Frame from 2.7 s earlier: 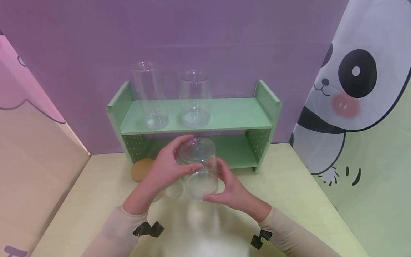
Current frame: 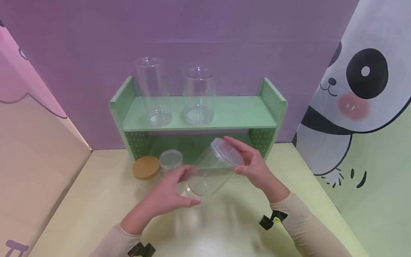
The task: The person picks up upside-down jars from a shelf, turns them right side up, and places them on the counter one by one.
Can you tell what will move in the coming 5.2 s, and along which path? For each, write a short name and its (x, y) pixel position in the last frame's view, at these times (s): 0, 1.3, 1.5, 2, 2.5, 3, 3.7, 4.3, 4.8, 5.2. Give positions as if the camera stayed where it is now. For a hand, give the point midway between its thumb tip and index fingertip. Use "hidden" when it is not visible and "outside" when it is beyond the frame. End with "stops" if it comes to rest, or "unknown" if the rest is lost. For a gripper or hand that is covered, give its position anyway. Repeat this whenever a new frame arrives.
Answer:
short clear plastic jar with clear lid: (213, 168) (210, 179) (210, 179) (212, 177) (212, 177) (212, 176) (206, 173) (201, 174) stops
left hand: (193, 183) (207, 191) (207, 190) (185, 182) (118, 129) (117, 118) stops
right hand: (222, 152) (207, 163) (207, 163) (208, 161) (209, 160) (209, 159) (203, 157) (197, 159) (196, 162) (195, 163)

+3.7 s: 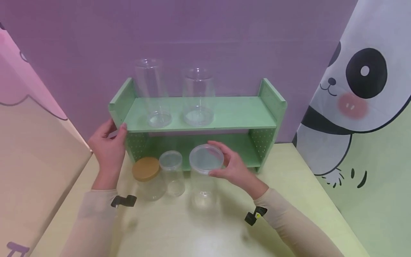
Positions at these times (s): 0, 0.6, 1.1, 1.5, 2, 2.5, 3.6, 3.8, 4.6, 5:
short clear plastic jar with clear lid: (205, 173) (201, 174) (200, 175) (199, 177) stops
right hand: (203, 157) (197, 160) (196, 163) (195, 164) (193, 166) (193, 166) (211, 135) (208, 126) (200, 103) (199, 102)

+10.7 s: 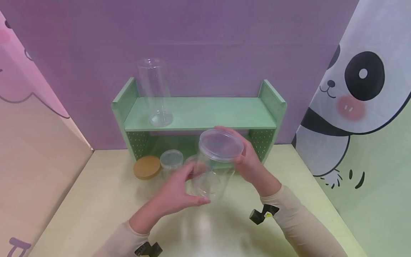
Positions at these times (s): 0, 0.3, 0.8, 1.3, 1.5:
wide clear plastic jar with clear lid: (215, 163) (214, 168) (222, 165) (228, 163) (230, 162)
left hand: (203, 180) (207, 181) (174, 150) (119, 123) (121, 119)
right hand: (220, 143) (214, 145) (220, 146) (229, 146) (231, 146)

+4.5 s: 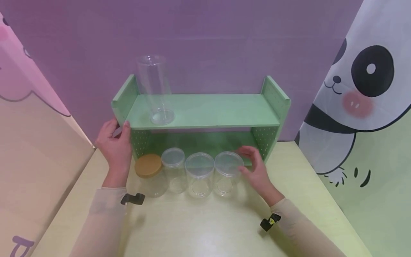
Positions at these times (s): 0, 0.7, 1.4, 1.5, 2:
left hand: (123, 119) (122, 119) (122, 119) (122, 118) (133, 127)
right hand: (233, 155) (277, 116) (271, 115) stops

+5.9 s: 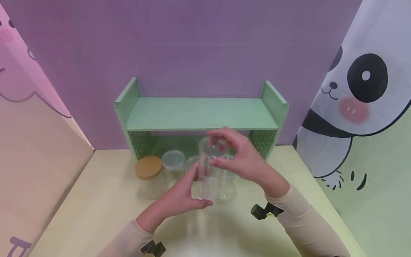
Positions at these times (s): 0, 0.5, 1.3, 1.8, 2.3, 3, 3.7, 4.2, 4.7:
tall narrow clear plastic jar: (212, 168) (216, 166) (208, 161) (197, 162) (201, 165) (206, 172) (216, 168) (221, 167) (238, 157)
left hand: (205, 179) (197, 178) (175, 156) (179, 141) (191, 141) (200, 148) (122, 122) (124, 117) (123, 118)
right hand: (202, 148) (216, 144) (226, 160) (209, 178) (204, 179) (204, 170) (211, 167) (216, 165) (233, 156)

